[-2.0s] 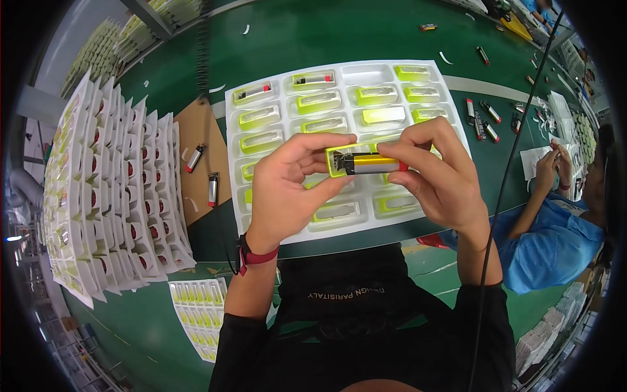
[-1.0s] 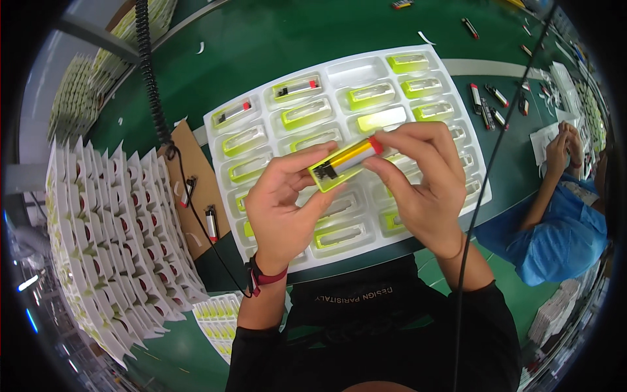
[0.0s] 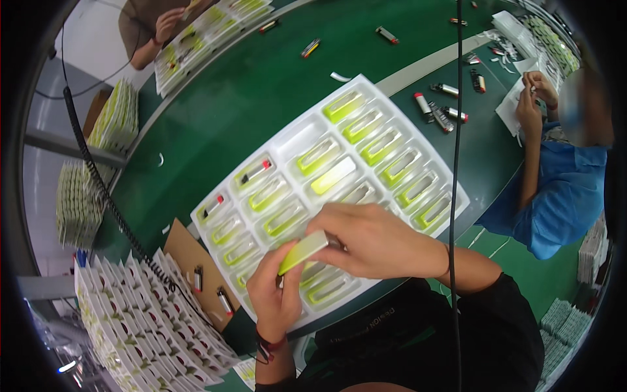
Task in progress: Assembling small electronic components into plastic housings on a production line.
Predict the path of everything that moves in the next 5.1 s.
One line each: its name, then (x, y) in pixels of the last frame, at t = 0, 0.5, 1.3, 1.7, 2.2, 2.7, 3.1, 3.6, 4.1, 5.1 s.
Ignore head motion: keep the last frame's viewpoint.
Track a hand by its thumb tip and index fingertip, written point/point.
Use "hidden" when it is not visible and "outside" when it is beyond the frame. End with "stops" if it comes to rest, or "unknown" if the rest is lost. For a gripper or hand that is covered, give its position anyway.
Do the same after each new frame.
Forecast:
silver battery module with red cap: hidden hidden hidden (314, 128) (297, 135) stops
lime and white plastic housing: (303, 252) (321, 250) (281, 204) (314, 129) (296, 136) stops
silver battery module with red cap: (311, 48) (311, 48) (311, 48) (311, 48) (311, 48) (263, 74) (244, 218) (203, 292) (249, 270) (263, 257)
left hand: (297, 262)/(291, 242) (317, 257)/(315, 235) (274, 214)/(268, 185) (218, 291)/(217, 282) (221, 287)/(221, 281) (234, 282)/(231, 272) (289, 249)/(256, 221) (262, 250)/(251, 225) (292, 254)/(272, 228) (291, 235)/(285, 222)
right hand: (320, 254)/(314, 232) (339, 249)/(346, 230) (302, 196)/(296, 181) (327, 120)/(324, 117) (301, 99)/(298, 93) (285, 81)/(282, 78) (277, 225)/(260, 196) (276, 234)/(272, 216) (303, 244)/(291, 220) (309, 234)/(298, 216)

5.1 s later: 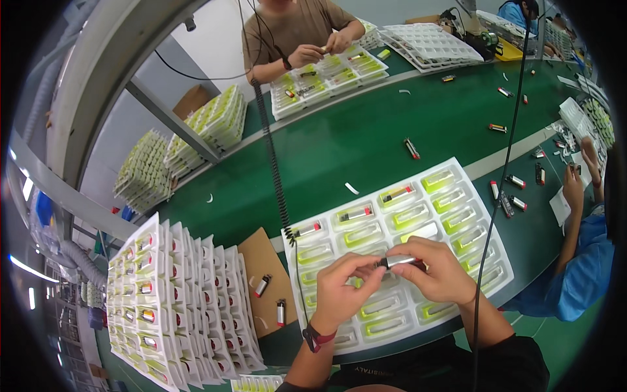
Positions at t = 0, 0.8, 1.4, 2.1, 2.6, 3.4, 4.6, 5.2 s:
silver battery module with red cap: (400, 262) (430, 257) (467, 241) (416, 214) (410, 259) (368, 249) hidden hidden
lime and white plastic housing: (438, 180) (438, 180) (435, 182) (413, 265) (395, 260) (371, 248) (383, 269) (378, 290)
left hand: (377, 270)/(377, 258) (407, 256)/(408, 245) (425, 191)/(424, 176) (408, 281)/(405, 253) (391, 277)/(381, 246) (369, 265)/(352, 247) (370, 276)/(373, 258) (352, 293)/(358, 276)
right hand: (396, 271)/(391, 256) (442, 271)/(443, 232) (477, 254)/(480, 224) (426, 230)/(429, 205) (412, 267)/(404, 244) (387, 250)/(394, 232) (392, 273)/(396, 261) (390, 294)/(390, 275)

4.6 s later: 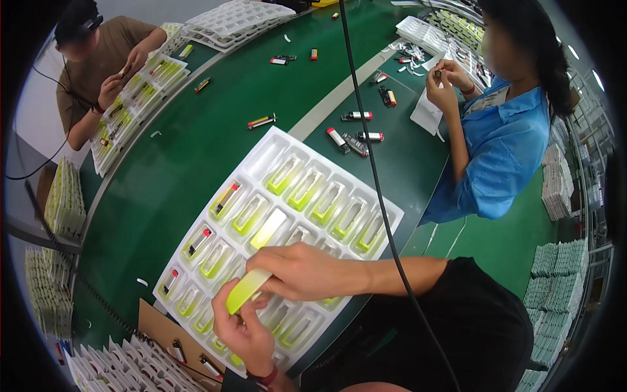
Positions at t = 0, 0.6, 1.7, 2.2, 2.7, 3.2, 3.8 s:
lime and white plastic housing: (248, 289) (254, 315) (266, 156) stops
silver battery module with red cap: (261, 122) (261, 122) (261, 122) (246, 278) (257, 290) (247, 286) (274, 270)
left hand: (244, 299)/(234, 280) (240, 324)/(231, 307) (206, 349)/(202, 341) (214, 303)/(196, 277) (239, 317)/(218, 300) (236, 302)/(224, 289) (198, 312)/(186, 300)
right hand: (258, 289)/(254, 275) (271, 311)/(255, 295) (248, 142)/(243, 131) (254, 287)/(224, 281) (260, 304)/(237, 287) (256, 295)/(238, 282) (279, 285)/(259, 265)

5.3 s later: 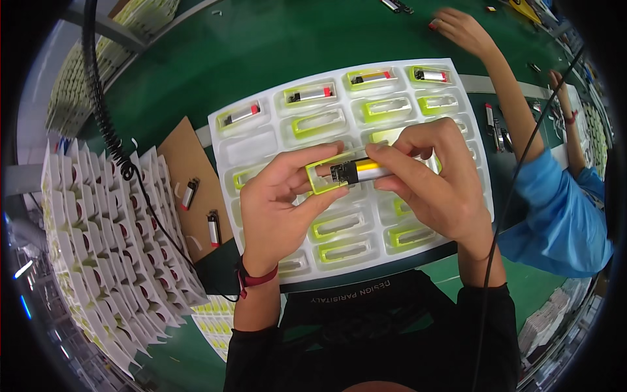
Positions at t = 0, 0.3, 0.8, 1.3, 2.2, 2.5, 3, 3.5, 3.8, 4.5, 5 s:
silver battery module with red cap: (362, 171) (356, 171) (359, 170) (346, 140) (349, 161) (347, 173) hidden hidden hidden hidden (250, 139)
lime and white plastic housing: (341, 171) (346, 175) (356, 170) (340, 138) (353, 158) (350, 169) (343, 199) (345, 217) (327, 207) (305, 205) (246, 140)
silver battery module with red cap: hidden hidden hidden hidden hidden hidden (364, 22) (364, 22) (364, 22) (364, 22) (336, 29)
left hand: (341, 192)/(333, 146) (350, 190)/(344, 148) (351, 196)/(344, 156) (343, 169)/(328, 134) (320, 173)/(321, 147) (329, 187)/(332, 157) (326, 211)/(330, 184) (331, 224)/(341, 200) (302, 207)/(301, 179) (288, 205)/(279, 182) (236, 138)/(228, 136)
right hand: (382, 187)/(379, 148) (381, 187)/(365, 152) (370, 180)/(378, 145) (359, 146)/(375, 108) (359, 168)/(373, 127) (374, 185)/(372, 140) (361, 204)/(363, 179) (368, 224)/(370, 201) (363, 215)/(354, 180) (339, 208)/(335, 179) (347, 33)/(345, 27)

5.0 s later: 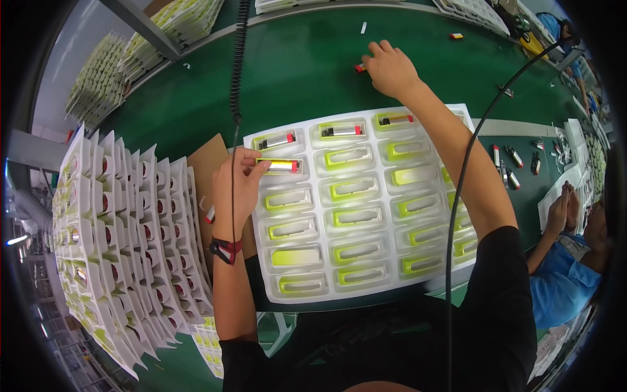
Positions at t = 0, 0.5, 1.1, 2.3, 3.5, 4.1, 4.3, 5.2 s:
silver battery module with red cap: (362, 68) (377, 107) (389, 199) (356, 249) (392, 158) (387, 204) (382, 207) (364, 192)
lime and white plastic housing: (348, 156) (348, 156) (348, 156) (348, 156) (398, 218) (373, 202) (375, 207) (366, 190)
left hand: (268, 162)/(259, 160) (285, 175)/(279, 155) (371, 213)/(373, 179) (353, 255)/(341, 216) (387, 238)/(385, 198) (369, 222)/(364, 182) (376, 226)/(373, 186) (364, 216)/(348, 186)
right hand: (375, 74)/(372, 69) (390, 113)/(374, 102) (406, 216)/(398, 185) (394, 266)/(387, 246) (417, 184)/(436, 156) (423, 215)/(418, 184) (419, 220)/(407, 190) (386, 191)/(399, 172)

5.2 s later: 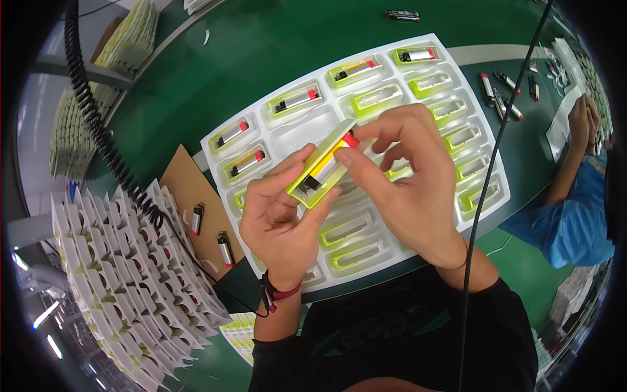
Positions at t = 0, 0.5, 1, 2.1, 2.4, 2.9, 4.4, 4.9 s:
silver battery module with red cap: (328, 165) hidden hidden (310, 130) stops
lime and white plastic housing: (322, 164) (344, 195) (352, 196) (307, 131) stops
silver battery module with red cap: (403, 15) (403, 15) (403, 15) (341, 14) (348, 113) (352, 172) (406, 124) (369, 177)
lime and white plastic housing: (376, 99) (376, 99) (376, 99) (376, 99) (376, 99) (376, 99) (379, 178) (344, 172)
left hand: (332, 193)/(299, 165) (328, 204)/(325, 173) (326, 209)/(332, 182) (300, 134)/(294, 120) (304, 161)/(291, 102) (319, 178)/(313, 148) (383, 207)/(374, 156) (345, 196)/(328, 147)
right hand: (349, 158)/(359, 131) (366, 204)/(374, 180) (364, 201)/(363, 174) (354, 25)/(349, 22) (364, 79)/(320, 102) (359, 137)/(329, 154) (403, 146)/(416, 114) (396, 182)/(395, 146)

